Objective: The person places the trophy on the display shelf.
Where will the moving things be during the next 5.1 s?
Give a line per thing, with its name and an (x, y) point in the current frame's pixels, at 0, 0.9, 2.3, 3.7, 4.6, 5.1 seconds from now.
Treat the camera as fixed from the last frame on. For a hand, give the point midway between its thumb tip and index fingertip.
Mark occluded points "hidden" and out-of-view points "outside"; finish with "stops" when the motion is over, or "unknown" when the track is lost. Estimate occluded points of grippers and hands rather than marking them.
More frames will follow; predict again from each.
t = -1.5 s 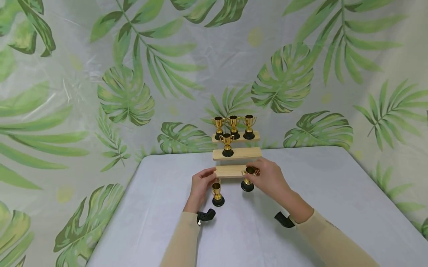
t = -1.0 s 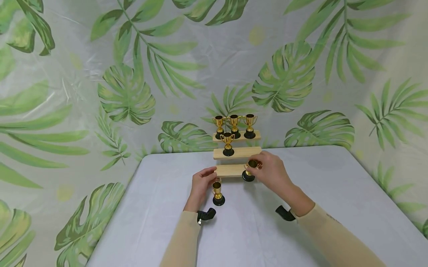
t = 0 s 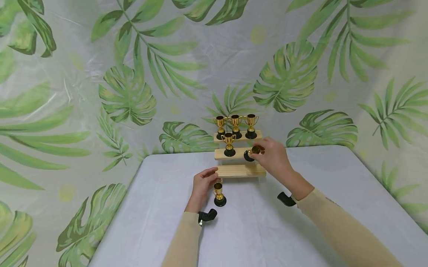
small gold trophy with black base: (252, 154) (249, 145) (246, 145) stops
right hand: (253, 152) (250, 143) (244, 140) (244, 135) stops

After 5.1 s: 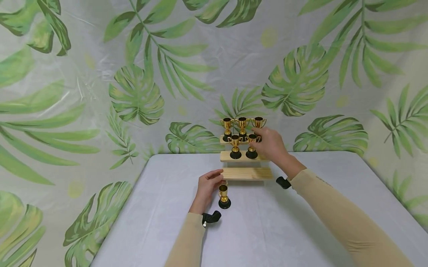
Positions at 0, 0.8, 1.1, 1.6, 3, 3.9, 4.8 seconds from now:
right hand: (252, 136) (255, 138) (255, 142) (250, 155) (231, 185) (224, 191) (223, 192)

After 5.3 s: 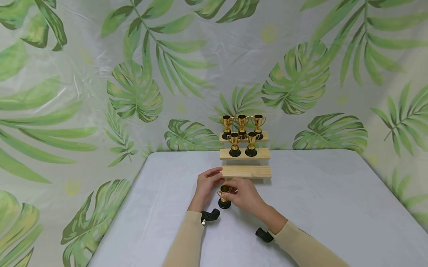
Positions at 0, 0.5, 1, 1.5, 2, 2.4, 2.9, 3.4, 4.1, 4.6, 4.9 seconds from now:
small gold trophy with black base: (224, 197) (225, 198) (226, 198) (229, 196) (232, 195) (238, 195) (247, 195) (257, 193) (260, 184) (259, 175) (256, 172)
right hand: (224, 191) (224, 192) (225, 192) (228, 191) (231, 190) (236, 189) (245, 188) (255, 185) (259, 177) (257, 169) (255, 166)

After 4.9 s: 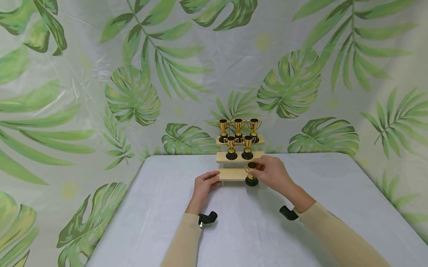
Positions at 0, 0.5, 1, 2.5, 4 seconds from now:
small gold trophy with black base: (252, 174) (248, 171) (245, 170) (241, 167) (241, 166)
right hand: (251, 168) (248, 164) (244, 162) (242, 158) (241, 159)

